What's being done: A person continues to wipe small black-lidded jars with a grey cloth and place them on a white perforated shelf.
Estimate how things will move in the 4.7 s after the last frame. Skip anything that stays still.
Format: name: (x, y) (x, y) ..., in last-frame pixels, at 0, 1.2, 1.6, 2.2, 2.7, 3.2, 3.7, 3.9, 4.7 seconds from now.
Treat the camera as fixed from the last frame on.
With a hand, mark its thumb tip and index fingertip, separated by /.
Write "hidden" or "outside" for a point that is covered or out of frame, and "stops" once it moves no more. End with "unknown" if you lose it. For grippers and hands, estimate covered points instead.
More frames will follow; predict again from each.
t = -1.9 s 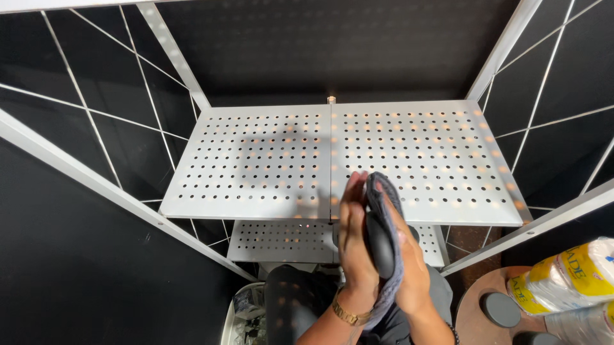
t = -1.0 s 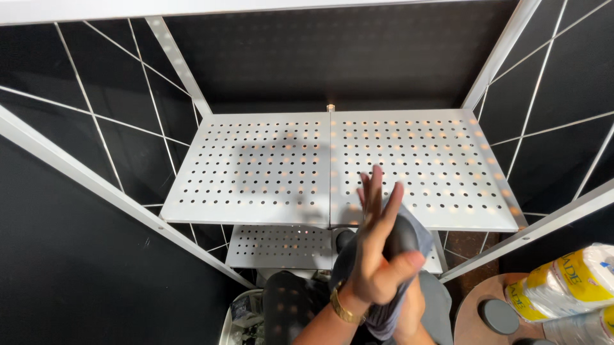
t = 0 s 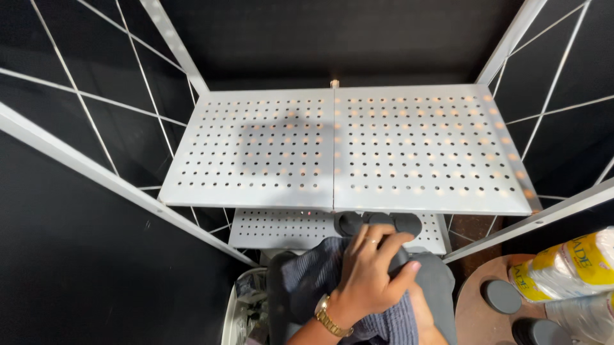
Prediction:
grey striped cloth: (331, 283) (330, 292) (323, 264) (325, 270) (322, 269) (373, 289) (458, 313) (458, 314) (465, 315)
small black-lidded jar: (393, 257) (319, 241) (317, 229) (317, 232) (314, 229) (317, 220) stops
left hand: (415, 268)/(412, 244) (311, 232)/(305, 232) (306, 231)/(300, 221) (307, 232)/(302, 217) (304, 234)/(302, 221) (347, 241)/(344, 222) (498, 284)/(508, 267) (519, 289)/(525, 275) (515, 292)/(509, 274)
right hand: (394, 278)/(388, 265) (324, 261)/(333, 240) (314, 241)/(329, 223) (309, 248)/(321, 230) (305, 252)/(320, 227) (363, 280)/(362, 267) (499, 314)/(495, 313) (502, 305)/(495, 306) (503, 306)/(517, 312)

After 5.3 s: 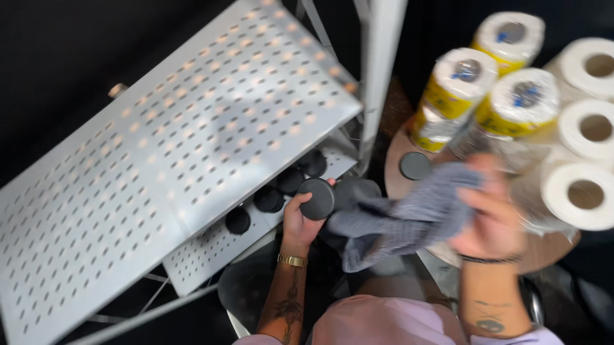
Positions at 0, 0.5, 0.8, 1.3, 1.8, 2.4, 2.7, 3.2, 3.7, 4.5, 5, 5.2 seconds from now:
grey striped cloth: (413, 216) (335, 282) (271, 272) (221, 288) (267, 269) (276, 266) (245, 261) (250, 288) (239, 298) (259, 290) (206, 322) (237, 314)
small black-lidded jar: (316, 198) (282, 245) (247, 259) (205, 252) (229, 257) (230, 253) (256, 207) (222, 227) (215, 236) (213, 236) (211, 256) (208, 236)
left hand: (311, 201)/(323, 187) (257, 258)/(274, 238) (209, 285)/(215, 268) (140, 310)/(165, 239) (166, 310)/(200, 235) (170, 317)/(192, 235) (260, 267)/(257, 234) (180, 288)/(188, 220) (183, 296)/(193, 233) (162, 309)/(171, 230) (175, 325)/(181, 247) (166, 308)/(167, 233)
right hand: (465, 197)/(475, 171) (355, 300)/(350, 275) (297, 292)/(269, 274) (236, 324)/(211, 281) (285, 251)/(252, 252) (240, 269)/(244, 217) (222, 316)/(190, 273) (232, 332)/(203, 292) (218, 317)/(198, 262) outside/(212, 296) (191, 313)/(175, 245) outside/(185, 306)

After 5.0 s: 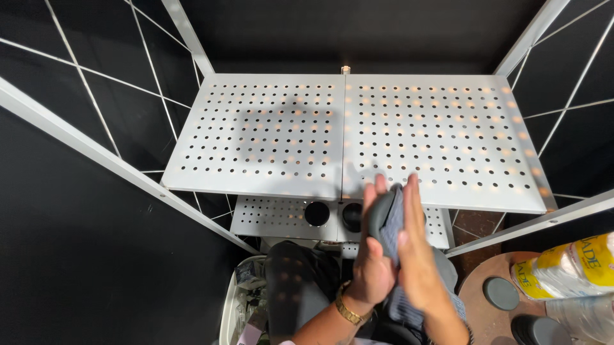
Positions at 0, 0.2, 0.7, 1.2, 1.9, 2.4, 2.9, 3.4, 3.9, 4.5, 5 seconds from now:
grey striped cloth: (398, 254) (425, 267) (401, 258) (450, 206) (437, 187) (442, 184) (436, 192) (410, 222) (412, 223) (424, 275) (441, 321)
small black-lidded jar: (381, 216) (383, 201) (380, 224) hidden hidden hidden (393, 140) (394, 152) (403, 141) (424, 210) (429, 264)
left hand: (374, 239)/(383, 193) (355, 223)/(373, 177) (358, 233)/(374, 190) (376, 207)/(405, 181) (360, 146)/(378, 139) (363, 146)/(382, 142) (364, 139)/(383, 135) (373, 143)/(383, 142) (393, 146)/(393, 126) (406, 222)/(410, 188) (438, 287)/(441, 256)
right hand: (405, 239)/(409, 189) (374, 283)/(380, 232) (391, 213)/(392, 166) (394, 193)/(390, 148) (377, 164)/(382, 133) (373, 164)/(370, 131) (376, 183)/(369, 151) (407, 158)/(419, 134) (425, 141)/(431, 157) (454, 215)/(449, 191) (463, 244)/(470, 255)

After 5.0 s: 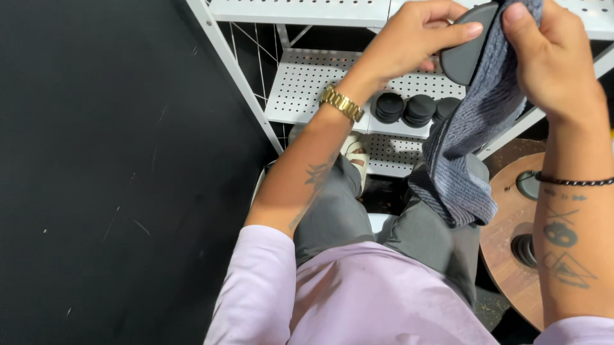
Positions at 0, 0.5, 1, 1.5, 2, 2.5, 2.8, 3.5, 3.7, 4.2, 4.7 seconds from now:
grey striped cloth: (470, 125) (468, 140) (465, 157) (459, 134) (437, 71) (449, 8) (440, 20) (428, 25) (442, 9) (431, 30) (437, 32)
small black-lidded jar: (470, 43) (485, 50) (475, 63) (490, 14) outside outside outside outside outside outside outside
left hand: (480, 35)/(485, 24) (499, 36)/(481, 35) (490, 45)/(485, 43) (496, 9)/outside outside outside outside outside outside outside outside

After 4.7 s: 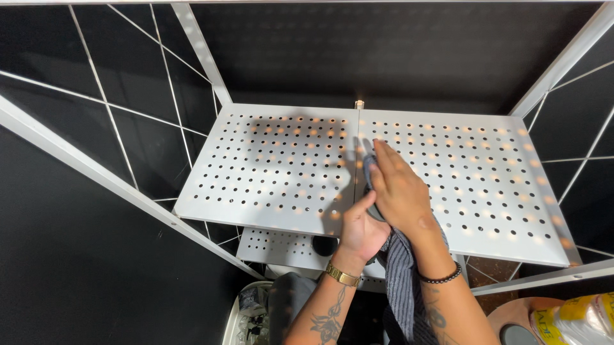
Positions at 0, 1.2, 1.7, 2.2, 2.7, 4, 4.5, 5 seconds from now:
grey striped cloth: (405, 268) (404, 256) (397, 257) (415, 257) (415, 260) (393, 266) (397, 262) (398, 258)
small black-lidded jar: (377, 208) (385, 195) (382, 196) (391, 201) (397, 211) (368, 174) (378, 173) (376, 173)
left hand: (367, 189)/(387, 177) (376, 188)/(383, 188) (368, 187)/(379, 188) (382, 188)/(386, 182) (394, 198)/(391, 199) (346, 170)/(352, 162) (358, 177)/(373, 169) (347, 170)/(373, 162)
right hand: (371, 173)/(375, 149) (408, 189)/(409, 175) (408, 195)/(407, 174) (396, 178)/(383, 170) (393, 181)/(379, 182) (377, 212)/(375, 186) (357, 199)/(368, 163) (370, 187)/(378, 151)

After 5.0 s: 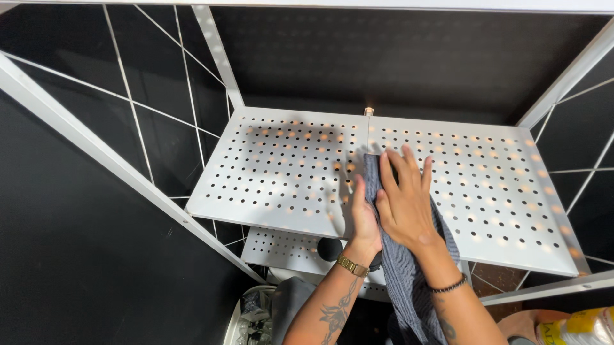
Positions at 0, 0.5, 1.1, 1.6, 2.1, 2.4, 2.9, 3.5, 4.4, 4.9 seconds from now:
grey striped cloth: (408, 264) (409, 266) (398, 266) (398, 267) (400, 268) (417, 249) (402, 268) (416, 255) (398, 263) (401, 262)
small black-lidded jar: (386, 179) (384, 178) (381, 187) (371, 190) (374, 194) (381, 192) (376, 196) (380, 197) (387, 198) (389, 196)
left hand: (358, 175)/(384, 169) (353, 177)/(375, 172) (367, 184)/(379, 179) (352, 186)/(372, 171) (358, 186)/(380, 169) (354, 187)/(377, 169) (353, 188)/(373, 169) (359, 179)/(380, 176) (373, 187)/(374, 187) (389, 194)/(377, 182)
right hand: (380, 193)/(389, 157) (391, 205)/(389, 181) (392, 208)/(399, 191) (377, 212)/(380, 191) (372, 204)/(379, 172) (368, 239)/(371, 206) (390, 201)/(393, 175) (359, 201)/(357, 177) (418, 204)/(414, 188) (422, 203)/(419, 185)

